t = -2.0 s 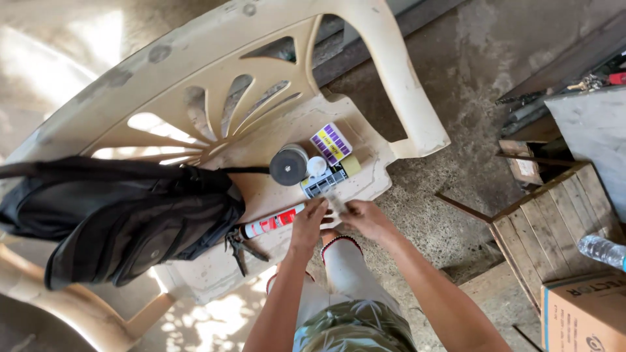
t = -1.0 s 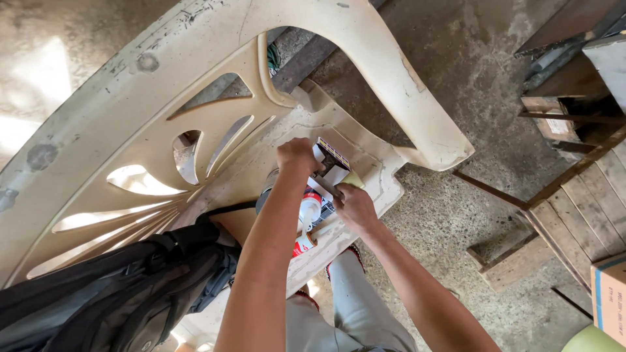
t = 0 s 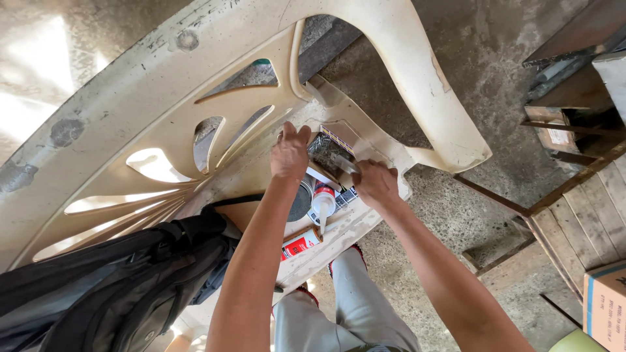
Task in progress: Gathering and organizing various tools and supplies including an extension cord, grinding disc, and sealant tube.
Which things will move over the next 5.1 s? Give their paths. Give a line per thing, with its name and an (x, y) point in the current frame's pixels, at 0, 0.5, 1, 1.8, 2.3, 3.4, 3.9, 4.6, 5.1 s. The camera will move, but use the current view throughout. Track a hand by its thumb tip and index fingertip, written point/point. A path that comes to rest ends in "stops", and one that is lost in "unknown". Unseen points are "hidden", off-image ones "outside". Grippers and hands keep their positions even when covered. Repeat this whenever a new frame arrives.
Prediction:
purple and yellow cardboard box: (330, 156) (325, 155) (330, 156) (329, 143) stops
dark gray cutting disc with red label: (298, 201) (298, 201) (298, 201) (283, 209) (231, 319) hidden hidden hidden hidden
left hand: (299, 142)/(305, 137) (295, 150)/(313, 135) (313, 149)/(311, 134) (273, 222)/(277, 222) (252, 299)/(262, 291) unknown
right hand: (355, 174)/(358, 169) (342, 173)/(347, 167) (341, 169)/(346, 155) (385, 243)/(381, 241) (399, 310)/(394, 307) (608, 208)/(591, 208) outside outside unknown

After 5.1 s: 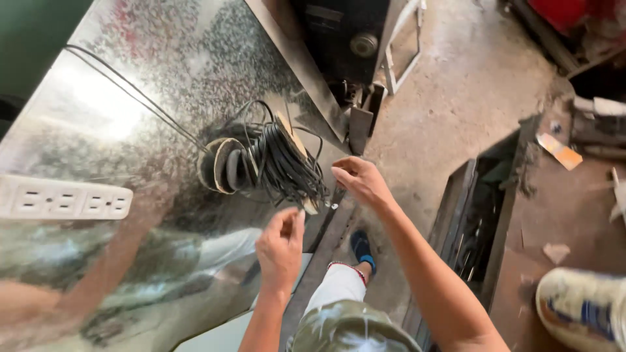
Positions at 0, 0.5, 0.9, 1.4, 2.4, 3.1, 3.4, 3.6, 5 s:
tan buffing wheel: (291, 135) (289, 136) (288, 131) (276, 96) (303, 265) (352, 174) (331, 155) (331, 161) (366, 169)
green and orange labeled grinding discs: hidden hidden hidden hidden (284, 120) (275, 90) (303, 75) (323, 94) (352, 170)
left hand: (300, 214)/(295, 211) (294, 146)/(280, 143) (286, 133)/(281, 137) (267, 115)/(265, 109) (313, 291)/(303, 288) (345, 191)/(334, 189) (327, 165)/(315, 163) (324, 178)/(303, 176) (356, 176)/(355, 186)
right hand: (335, 169)/(335, 167) (299, 129)/(291, 137) (296, 123)/(293, 135) (286, 70)/(281, 84) (295, 145)/(266, 107) (294, 121)/(254, 68) (321, 83)/(276, 67) (348, 92)/(298, 90) (296, 160)/(293, 152)

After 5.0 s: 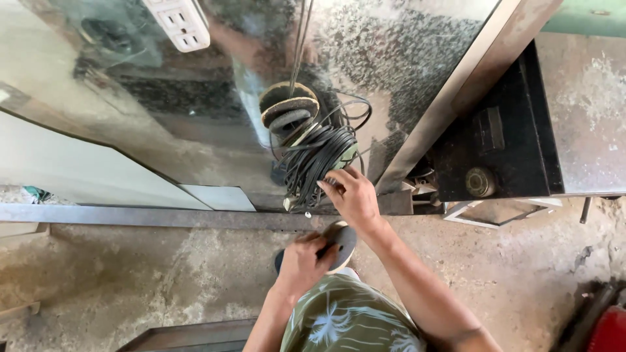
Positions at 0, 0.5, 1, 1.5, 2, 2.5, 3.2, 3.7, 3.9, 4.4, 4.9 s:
tan buffing wheel: (344, 256) (336, 200) (331, 203) (328, 234) (362, 251) (386, 194) (393, 187) (406, 193) (415, 143) (353, 148) (354, 149)
green and orange labeled grinding discs: (337, 242) (329, 209) (331, 210) (334, 212) (351, 206) (367, 220) (394, 226) (351, 218) (316, 221) (287, 226) (296, 220)
thick dark green grinding wheel: (344, 159) (337, 165) (342, 162) (397, 139) (373, 213) hidden hidden hidden hidden (377, 153) (377, 153)
left hand: (333, 249)/(323, 251) (332, 210)/(331, 202) (324, 220)/(316, 215) (334, 208)/(320, 208) (347, 206)/(353, 210) (340, 203)/(355, 199) (383, 212)/(381, 207) (337, 212)/(343, 201) (292, 217)/(301, 213) (262, 223)/(272, 218) (275, 213)/(283, 217)
right hand: (322, 184)/(329, 177) (339, 176)/(344, 173) (325, 174)/(353, 143) (398, 145)/(395, 112) (351, 244)/(378, 180) (411, 195)/(373, 192) (419, 177)/(372, 183) (446, 169)/(392, 167) (448, 137)/(394, 115) (352, 193)/(365, 120) (344, 191)/(376, 118)

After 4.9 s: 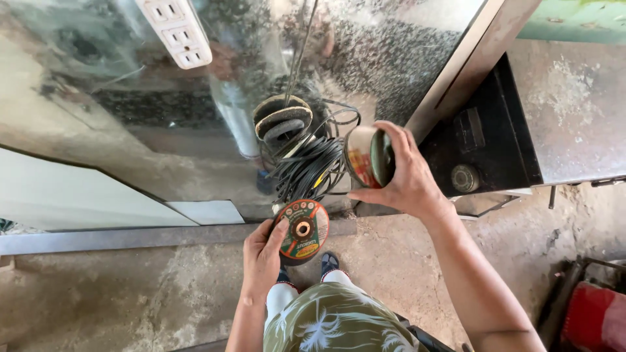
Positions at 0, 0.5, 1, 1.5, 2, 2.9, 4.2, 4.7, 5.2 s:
tan buffing wheel: (359, 154) (345, 163) hidden hidden hidden hidden hidden hidden hidden
green and orange labeled grinding discs: (302, 229) (294, 233) (269, 244) (85, 263) outside outside outside stops
left hand: (281, 224)/(289, 227) (270, 232)/(280, 233) (253, 250)/(252, 257) (0, 321)/(27, 296) outside outside unknown
right hand: (352, 196)/(379, 123) (341, 188)/(370, 120) (277, 288)/(241, 226) (58, 326)/outside outside outside outside outside (89, 252)/(108, 252)

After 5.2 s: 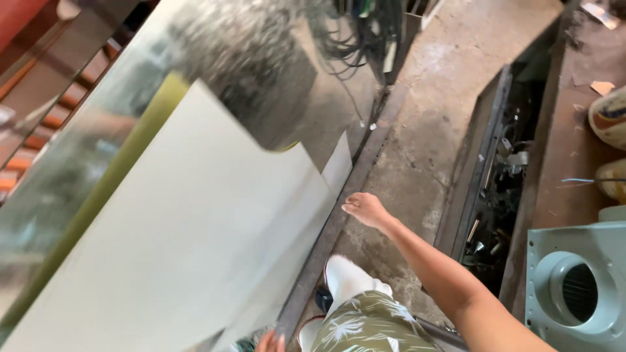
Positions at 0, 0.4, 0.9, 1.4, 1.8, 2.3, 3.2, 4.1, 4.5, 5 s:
coiled black extension cord: (362, 34) (362, 34) (357, 40) (360, 57) (355, 49) (352, 17) (434, 31) (373, 216) (302, 279) outside
left hand: (284, 319)/(274, 311) (350, 153)/(342, 146) (401, 20)/(352, 12) (396, 15)/(361, 27) (389, 0)/(376, 11) outside outside (435, 1)/outside (386, 348)/outside (404, 336)/(410, 339)
right hand: (344, 209)/(347, 206) (400, 155)/(400, 158) (425, 21)/(424, 23) outside outside outside outside (409, 182)/(390, 192) (324, 300)/(314, 304) outside

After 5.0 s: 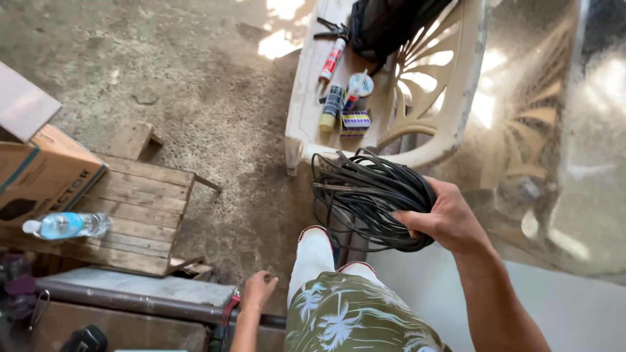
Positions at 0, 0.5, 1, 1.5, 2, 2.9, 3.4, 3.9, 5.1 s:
coiled black extension cord: (374, 202) (331, 100) outside outside outside outside outside outside outside
left hand: (275, 280)/(267, 274) (258, 148)/(251, 142) (131, 16)/(132, 25) outside outside outside outside outside outside
right hand: (398, 216)/(399, 202) (347, 52)/(340, 39) outside outside outside outside outside outside outside

